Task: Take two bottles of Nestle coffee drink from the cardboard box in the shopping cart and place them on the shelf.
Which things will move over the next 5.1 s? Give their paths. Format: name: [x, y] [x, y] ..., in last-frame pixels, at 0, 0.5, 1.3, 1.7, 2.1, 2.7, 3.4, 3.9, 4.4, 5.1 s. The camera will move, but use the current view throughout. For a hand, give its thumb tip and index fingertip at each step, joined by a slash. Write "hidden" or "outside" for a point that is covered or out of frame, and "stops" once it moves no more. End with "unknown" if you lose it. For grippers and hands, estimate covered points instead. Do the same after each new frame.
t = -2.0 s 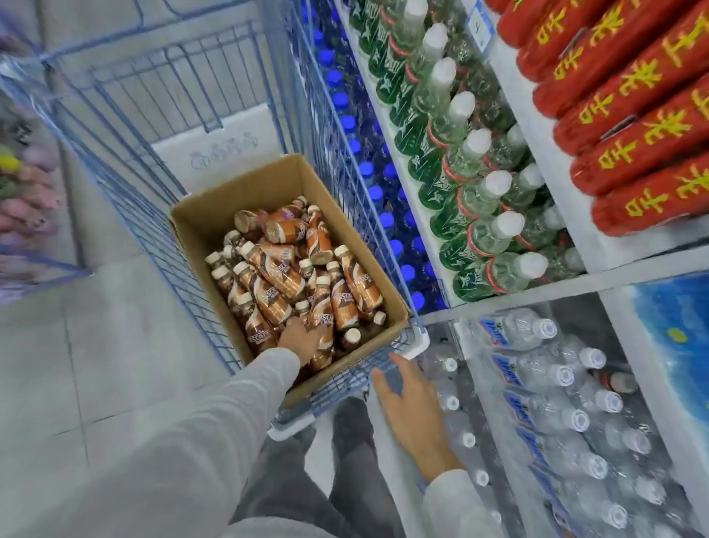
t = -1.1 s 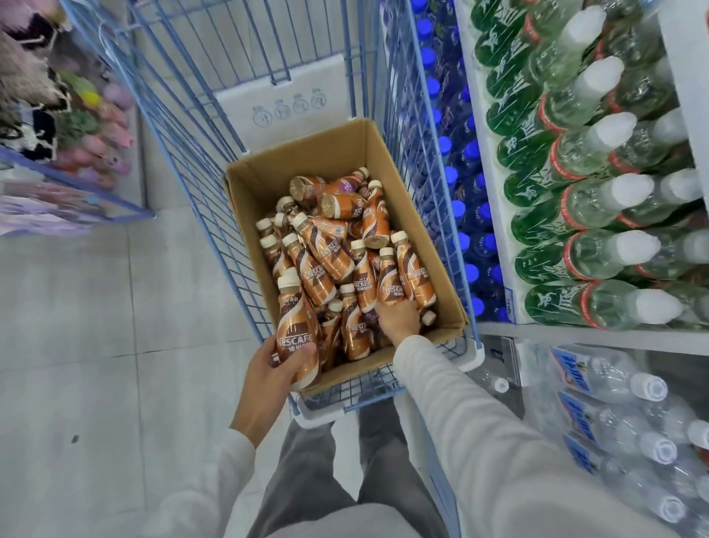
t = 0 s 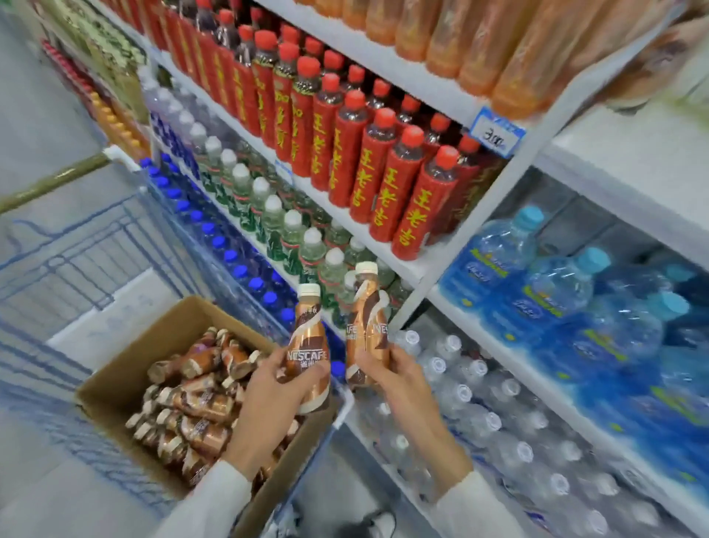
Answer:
brown Nescafe coffee bottle: [308, 349] [571, 275] outside outside outside outside [708, 72] [704, 70] [706, 69] [695, 81]
brown Nescafe coffee bottle: [367, 326] outside outside outside outside outside outside outside outside outside
left hand: [325, 363]/[316, 352] [630, 317]/[605, 284] outside outside outside outside outside/[692, 82] [707, 105]/[687, 81] outside/[681, 80] [642, 238]/[632, 216]
right hand: [355, 351]/[357, 345] [683, 337]/[665, 321] outside outside outside outside outside outside outside outside

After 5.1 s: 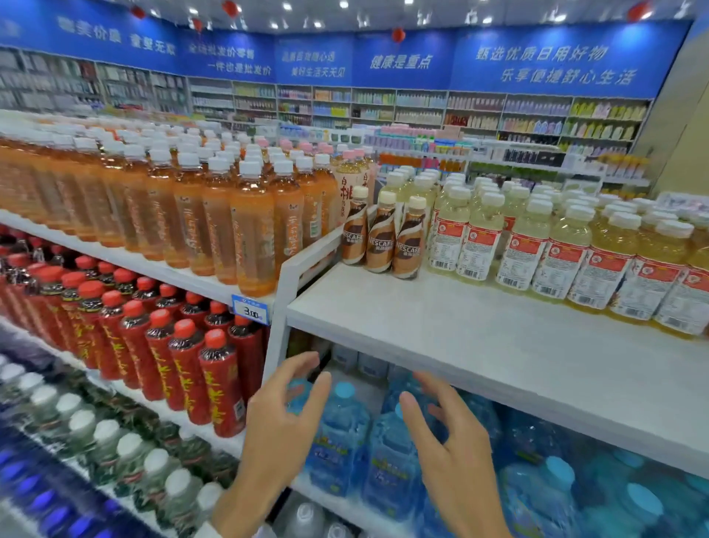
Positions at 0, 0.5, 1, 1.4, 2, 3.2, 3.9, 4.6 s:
brown Nescafe coffee bottle: hidden hidden outside outside outside outside outside [467, 357]
brown Nescafe coffee bottle: hidden hidden outside outside outside outside [178, 502] [536, 359]
left hand: [323, 381]/[320, 362] outside outside outside outside outside outside [479, 398]/[463, 362]
right hand: [400, 403]/[404, 376] outside outside outside outside outside outside/[190, 490] [499, 380]/[541, 343]

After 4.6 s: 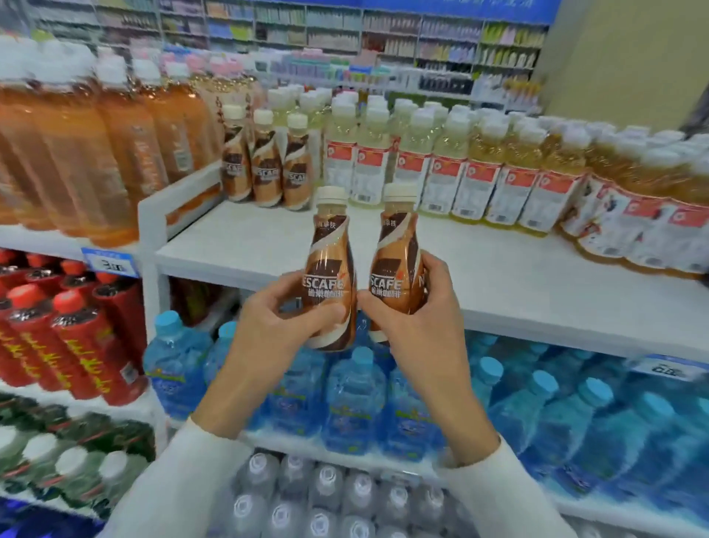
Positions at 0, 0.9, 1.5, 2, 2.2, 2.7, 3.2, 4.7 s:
brown Nescafe coffee bottle: [329, 270] [366, 215] [367, 216] [364, 214] [348, 194] [328, 166] [326, 166] [318, 176]
brown Nescafe coffee bottle: [395, 262] [431, 227] [420, 225] [408, 220] [388, 202] [362, 174] [359, 173] [353, 180]
left hand: [347, 308]/[335, 277] [380, 261]/[354, 217] [386, 260]/[357, 223] [381, 252]/[349, 222] [364, 228]/[336, 208] [341, 200]/[317, 192] [338, 196]/[314, 189] [217, 412]/[214, 394]
right hand: [363, 288]/[403, 247] [395, 263]/[455, 230] [399, 270]/[422, 235] [386, 258]/[407, 233] [370, 236]/[388, 220] [348, 209]/[362, 194] [346, 205]/[361, 192] [338, 404]/[335, 365]

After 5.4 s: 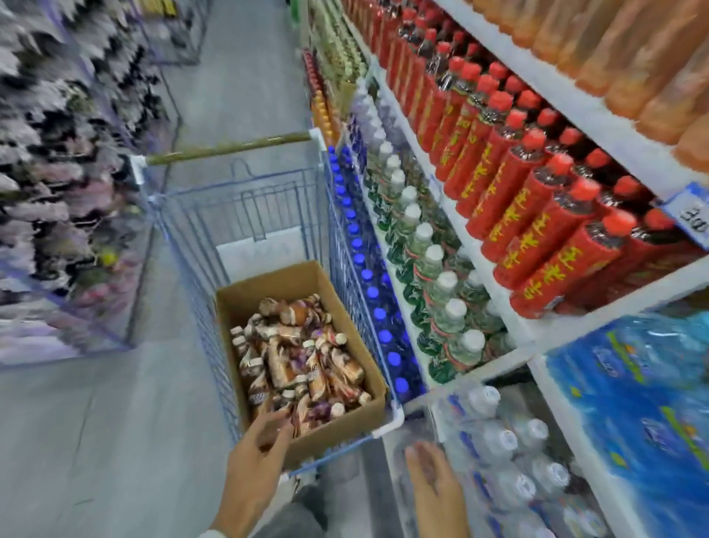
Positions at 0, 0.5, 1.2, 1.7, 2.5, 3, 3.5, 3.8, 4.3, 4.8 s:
brown Nescafe coffee bottle: [279, 363] [272, 340] [285, 338] [246, 365] [270, 341] [402, 338] outside hidden hidden hidden
brown Nescafe coffee bottle: [316, 373] [316, 373] [316, 373] [312, 364] [329, 359] [454, 366] outside hidden hidden hidden
left hand: [289, 420]/[289, 415] [285, 354]/[277, 360] [296, 354]/[275, 350] [262, 388]/[243, 381] [286, 362]/[271, 348] [409, 380]/[410, 352] outside unknown
right hand: [395, 450]/[401, 441] [356, 385]/[359, 382] [336, 365]/[340, 365] [306, 381]/[327, 367] [318, 362]/[342, 354] [439, 378]/[468, 370] outside unknown

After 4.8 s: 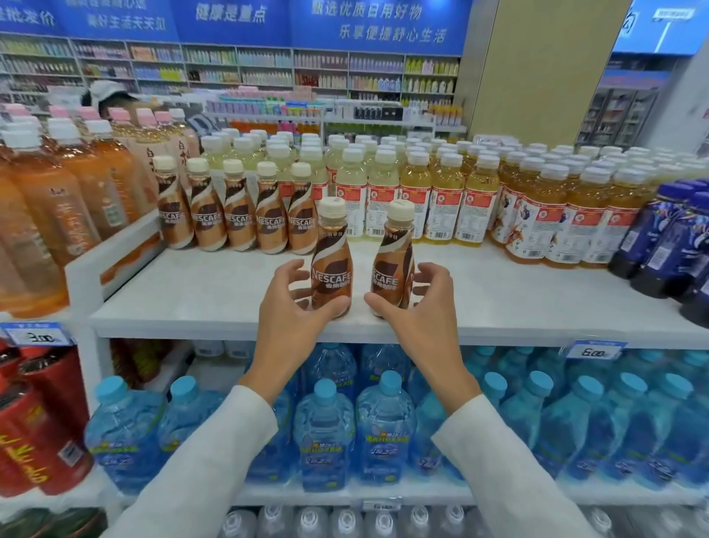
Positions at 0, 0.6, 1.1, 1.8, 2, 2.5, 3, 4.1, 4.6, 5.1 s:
brown Nescafe coffee bottle: [331, 258] [337, 258] [236, 247] [161, 217] [159, 215] [160, 215] [158, 215] hidden hidden hidden
brown Nescafe coffee bottle: [392, 260] [379, 259] [275, 244] [200, 218] [196, 217] [194, 215] [192, 216] hidden hidden hidden
left hand: [350, 298]/[310, 261] [356, 296]/[320, 269] [254, 279]/[224, 255] [171, 246]/[147, 240] [171, 244]/[151, 244] [170, 241]/[145, 241] [169, 242]/[147, 244] outside outside outside
right hand: [366, 294]/[415, 264] [366, 302]/[386, 266] [264, 282]/[277, 254] [190, 251]/[213, 233] [184, 250]/[214, 229] [183, 246]/[213, 227] [183, 252]/[220, 226] outside outside outside

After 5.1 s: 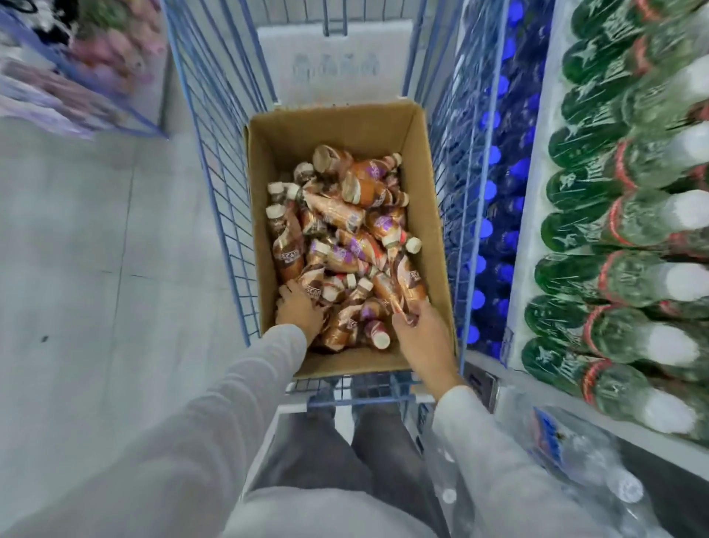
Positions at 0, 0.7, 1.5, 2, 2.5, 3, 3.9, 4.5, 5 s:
brown Nescafe coffee bottle: [309, 285] [283, 317] [429, 373] hidden hidden hidden hidden hidden hidden
brown Nescafe coffee bottle: [409, 280] [398, 268] [502, 358] outside hidden hidden hidden hidden hidden
left hand: [327, 304]/[293, 288] [314, 345]/[283, 320] [439, 423]/[433, 371] outside unknown
right hand: [397, 313]/[402, 306] [383, 286]/[413, 270] [487, 413]/[532, 378] outside unknown

